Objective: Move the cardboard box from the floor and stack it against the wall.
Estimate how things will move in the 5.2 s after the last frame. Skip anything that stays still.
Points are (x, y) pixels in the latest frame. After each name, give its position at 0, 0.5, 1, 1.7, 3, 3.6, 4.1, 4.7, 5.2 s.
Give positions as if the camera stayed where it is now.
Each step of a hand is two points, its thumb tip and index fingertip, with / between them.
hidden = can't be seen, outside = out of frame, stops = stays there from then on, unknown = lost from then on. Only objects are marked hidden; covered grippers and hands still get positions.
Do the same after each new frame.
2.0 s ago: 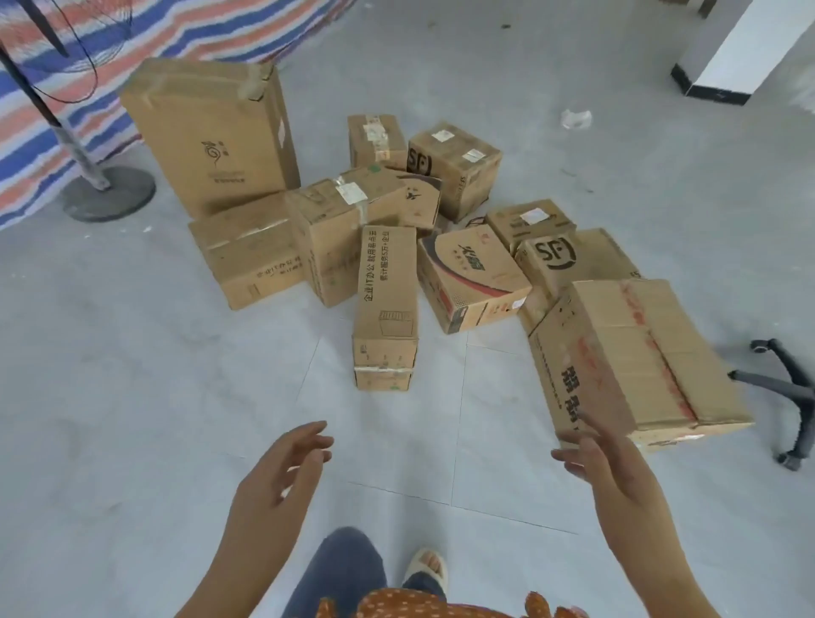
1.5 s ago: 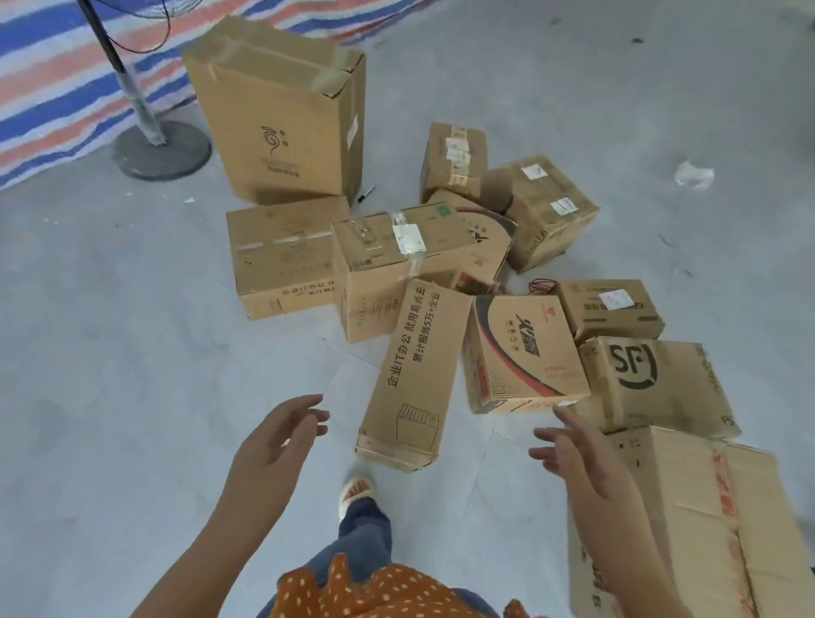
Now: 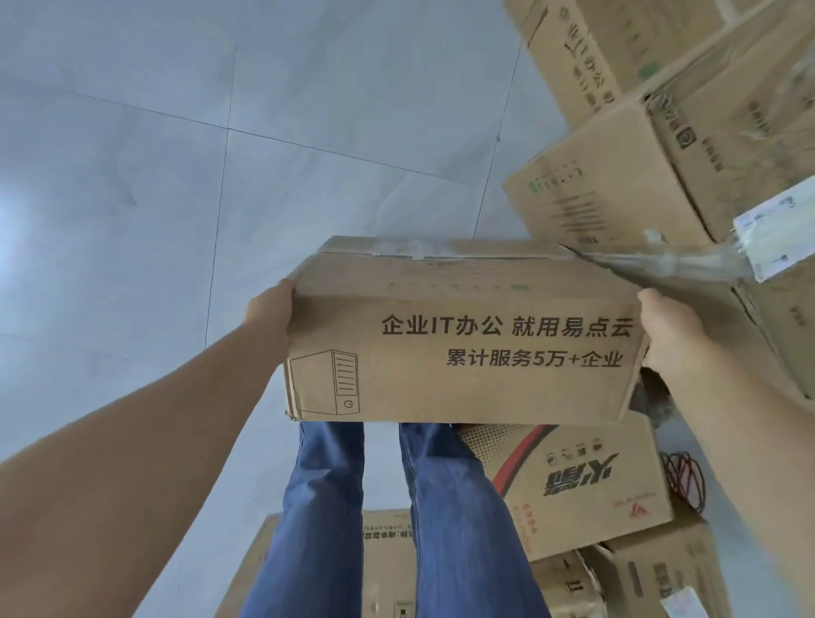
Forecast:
cardboard box with printed slogan: (465, 331) (363, 301) (20, 325) outside outside outside outside hidden hidden
right hand: (645, 294)/(642, 304) (731, 308)/(682, 310) unknown

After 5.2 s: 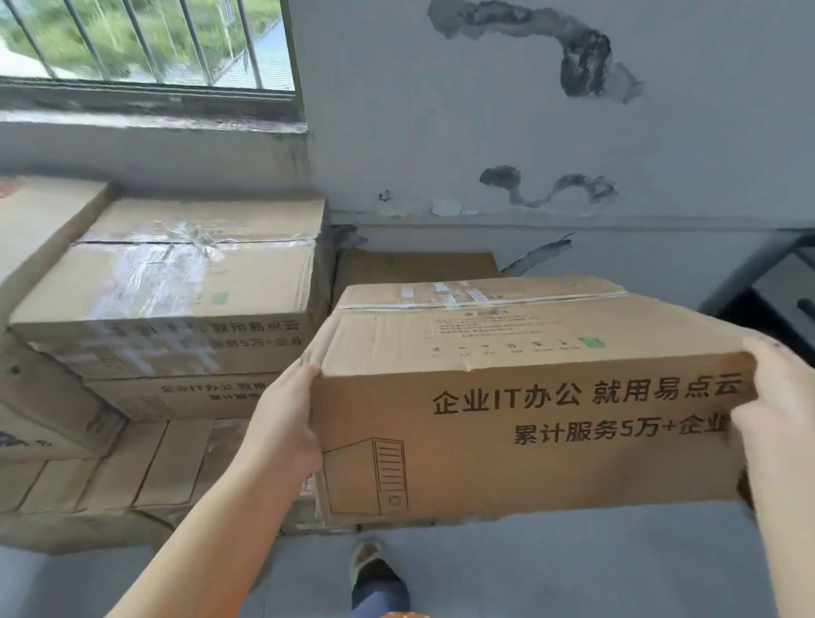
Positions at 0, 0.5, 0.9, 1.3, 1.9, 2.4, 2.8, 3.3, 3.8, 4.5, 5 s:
cardboard box with printed slogan: (474, 402) (476, 275) (426, 295) (421, 296) (428, 299) (428, 299) (428, 299) hidden hidden hidden hidden

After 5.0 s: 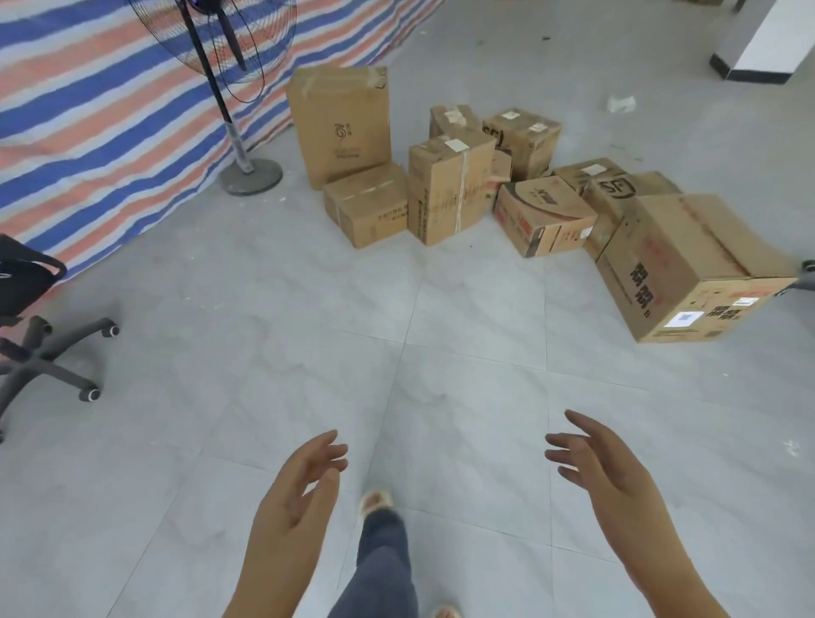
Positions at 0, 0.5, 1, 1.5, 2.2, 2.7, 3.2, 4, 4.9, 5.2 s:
worn cardboard box with printed slogan: (368, 204) (368, 204) (368, 204) (368, 204) (368, 204) (368, 204) (380, 204) (344, 139) (333, 202) (310, 236)
left hand: (328, 473)/(340, 438) (343, 202)/(351, 180) (340, 144)/(344, 130) (352, 96)/(354, 85) (334, 75)/(336, 69) (352, 179)/(348, 186) (342, 208)/(344, 213) (301, 126)/(308, 133) (379, 200)/(387, 199) (378, 231)/(393, 233)
right hand: (576, 443)/(561, 415) (492, 219)/(484, 205) (450, 140)/(445, 135) (430, 94)/(424, 87) (402, 63)/(398, 65) (410, 159)/(412, 164) (411, 175)/(419, 181) (376, 88)/(381, 96) (299, 127)/(310, 129) (251, 156)/(259, 150)

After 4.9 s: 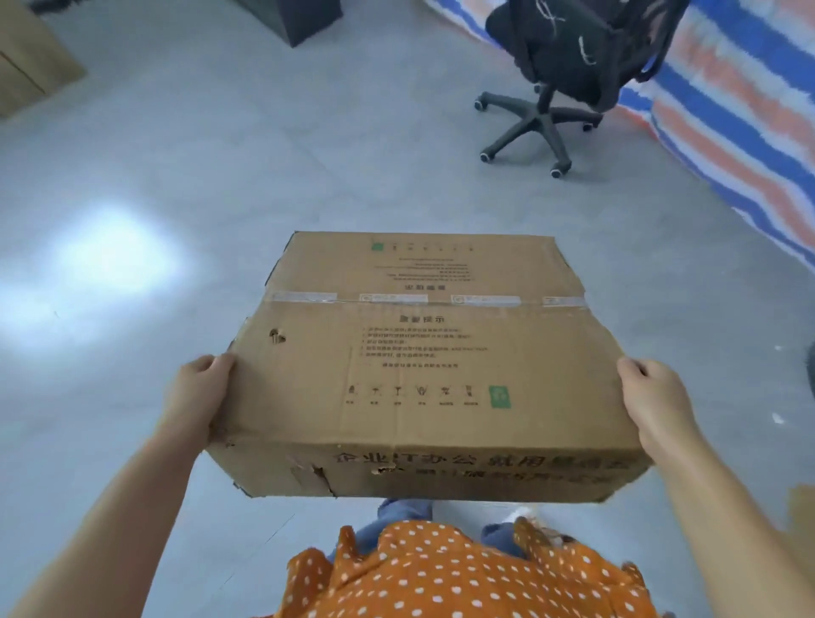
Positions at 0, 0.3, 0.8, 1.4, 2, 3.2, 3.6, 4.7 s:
worn cardboard box with printed slogan: (429, 361) (342, 279) (316, 141) (154, 92) (38, 32) outside outside outside
left hand: (226, 356)/(234, 378) (129, 296)/(137, 328) (147, 176)/(161, 196) outside outside outside outside outside
right hand: (629, 361)/(624, 388) (508, 224)/(513, 237) (431, 34)/(436, 39) outside/(246, 1) outside outside outside outside

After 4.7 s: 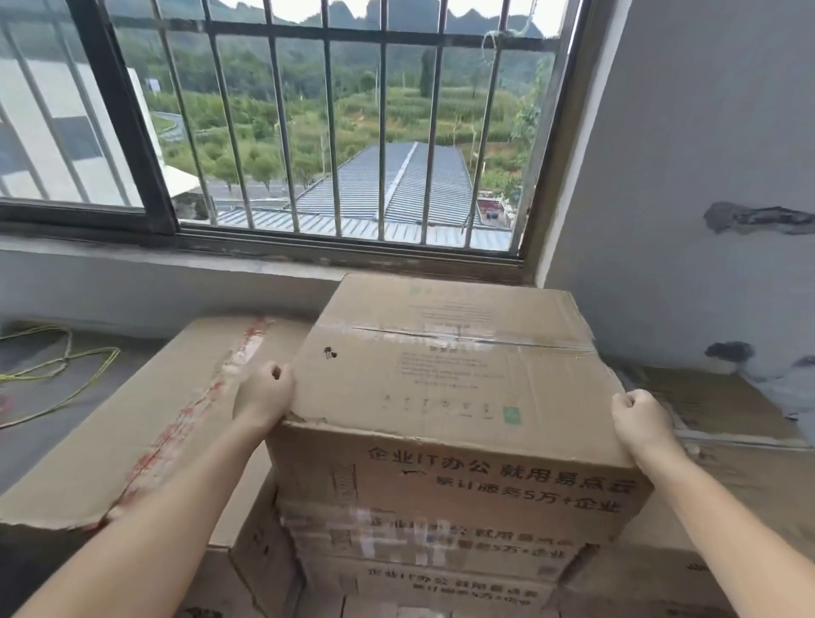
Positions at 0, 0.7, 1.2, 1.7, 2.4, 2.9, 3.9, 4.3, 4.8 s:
left hand: (281, 371)/(272, 390) (267, 371)/(268, 387) (299, 472)/(307, 444) outside unknown
right hand: (623, 398)/(616, 409) (595, 394)/(607, 388) (570, 600)/(579, 536) unknown

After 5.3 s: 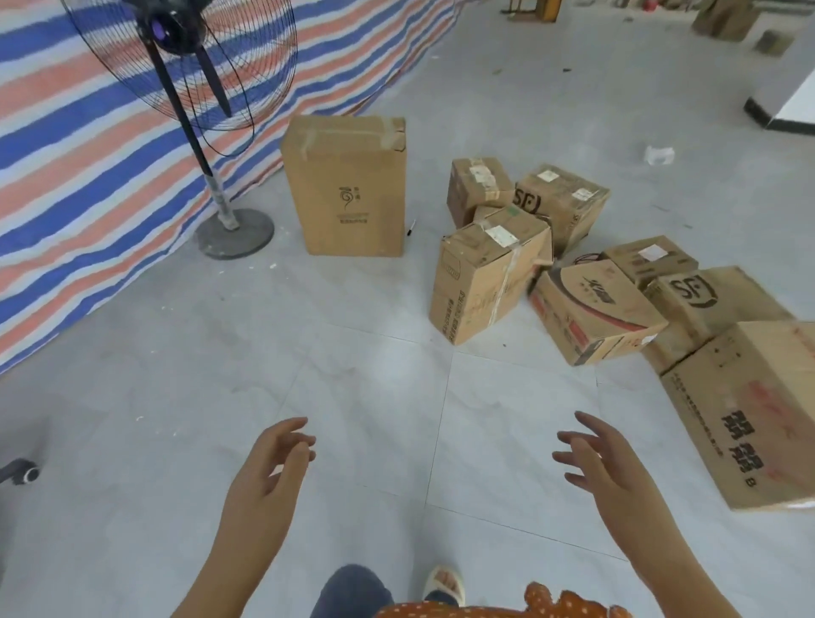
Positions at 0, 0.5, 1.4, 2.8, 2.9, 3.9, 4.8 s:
taped cardboard box with white label: (488, 273) (488, 273) (488, 273) (525, 302) (517, 293) (470, 168) (338, 256)
left hand: (299, 448)/(313, 427) (315, 227)/(325, 214) (442, 206)/(442, 207) (462, 280)/(454, 287) (457, 265)/(450, 270) (388, 121)/(390, 129) (257, 312)/(278, 329)
right hand: (576, 440)/(570, 413) (477, 253)/(480, 247) (484, 211)/(483, 210) (558, 308)/(558, 314) (561, 302)/(558, 310) (560, 156)/(560, 168) (402, 166)/(408, 175)

